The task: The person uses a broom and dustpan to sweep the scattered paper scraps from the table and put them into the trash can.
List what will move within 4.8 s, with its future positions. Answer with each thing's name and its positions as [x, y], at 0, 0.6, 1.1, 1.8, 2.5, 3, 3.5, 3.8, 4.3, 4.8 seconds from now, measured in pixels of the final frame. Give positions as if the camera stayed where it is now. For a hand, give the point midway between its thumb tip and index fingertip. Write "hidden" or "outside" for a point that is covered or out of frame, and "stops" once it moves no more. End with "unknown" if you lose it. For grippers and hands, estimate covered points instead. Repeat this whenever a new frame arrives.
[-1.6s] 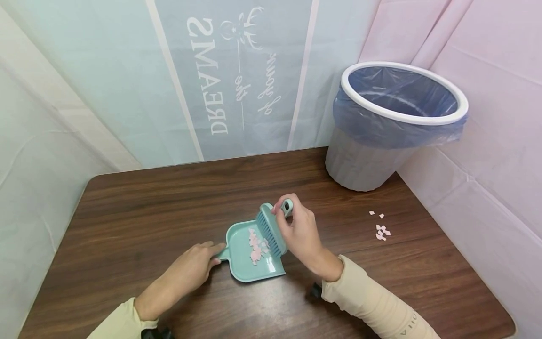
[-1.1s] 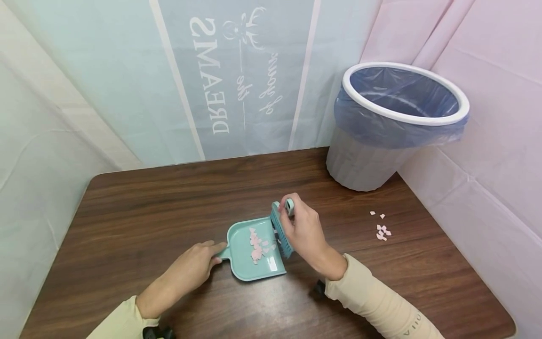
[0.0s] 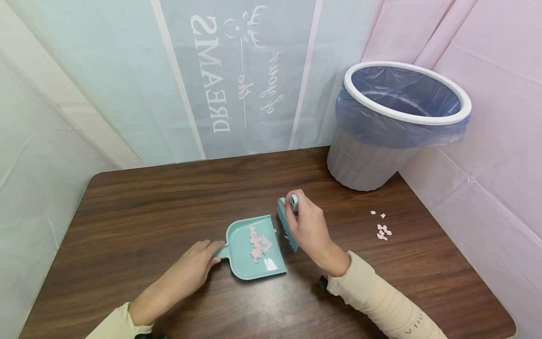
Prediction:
teal hand brush: [286, 221] [277, 218] [273, 224] [278, 221] [277, 224] [296, 225] [281, 230] [287, 227] [279, 234] [281, 235]
larger pile of pink paper scraps: [258, 244] [252, 245] [251, 244] [251, 244] stops
right hand: [291, 203] [282, 208] [285, 205] [288, 204] [290, 203] [305, 204] [293, 207] [296, 207] [291, 210] [290, 211]

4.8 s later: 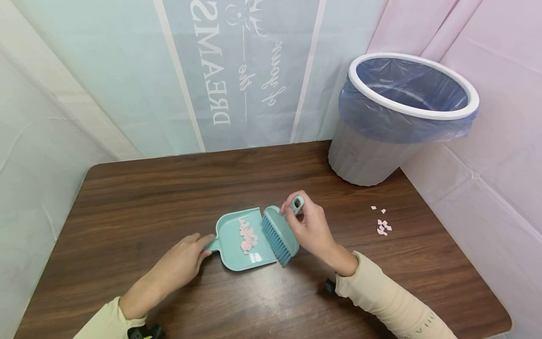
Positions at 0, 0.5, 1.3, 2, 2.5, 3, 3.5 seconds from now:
teal plastic dustpan: [243, 240] [243, 240] [242, 237] [247, 229] [255, 208] [269, 169] [286, 130]
teal hand brush: [282, 231] [288, 222] [348, 219] [383, 218] stops
larger pile of pink paper scraps: [247, 236] [247, 236] [247, 233] [251, 225] [261, 205] [276, 167] [293, 129]
left hand: [215, 247] [215, 247] [213, 245] [218, 236] [225, 212] [235, 170] [250, 127]
right hand: [291, 207] [302, 199] [366, 195] [406, 196] stops

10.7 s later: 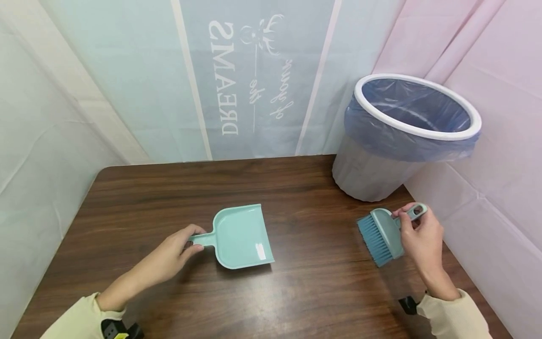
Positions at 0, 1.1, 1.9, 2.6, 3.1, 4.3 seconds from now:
teal plastic dustpan: [240, 237] [239, 249] [241, 250] [240, 249] [243, 249] [269, 244]
teal hand brush: [386, 233] [401, 213] [397, 227] [387, 233] [367, 230] [325, 228]
smaller pile of pink paper scraps: hidden [386, 241] [384, 244] [379, 243] [364, 241] [323, 238]
left hand: [207, 244] [210, 259] [212, 257] [211, 253] [213, 252] [242, 245]
right hand: [410, 211] [418, 204] [413, 216] [400, 215] [377, 213] [332, 207]

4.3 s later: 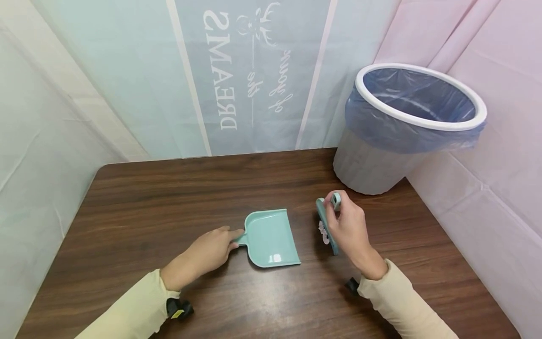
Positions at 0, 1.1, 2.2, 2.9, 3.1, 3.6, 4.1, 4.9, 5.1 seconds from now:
teal hand brush: [326, 223] [300, 224] [296, 221] [305, 214] [308, 219] [302, 220] [304, 223] [325, 218] [341, 221]
smaller pile of pink paper scraps: [324, 233] [293, 235] [284, 238] stops
right hand: [333, 202] [307, 202] [309, 199] [319, 193] [318, 196] [317, 197] [316, 201] [344, 195] [362, 196]

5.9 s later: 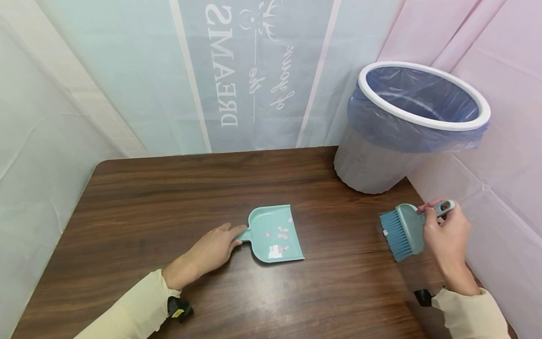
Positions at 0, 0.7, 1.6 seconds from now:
teal plastic dustpan: [274, 234] [279, 202] [316, 119]
smaller pile of pink paper scraps: [282, 236] [291, 204] [330, 126]
left hand: [247, 237] [251, 202] [281, 111]

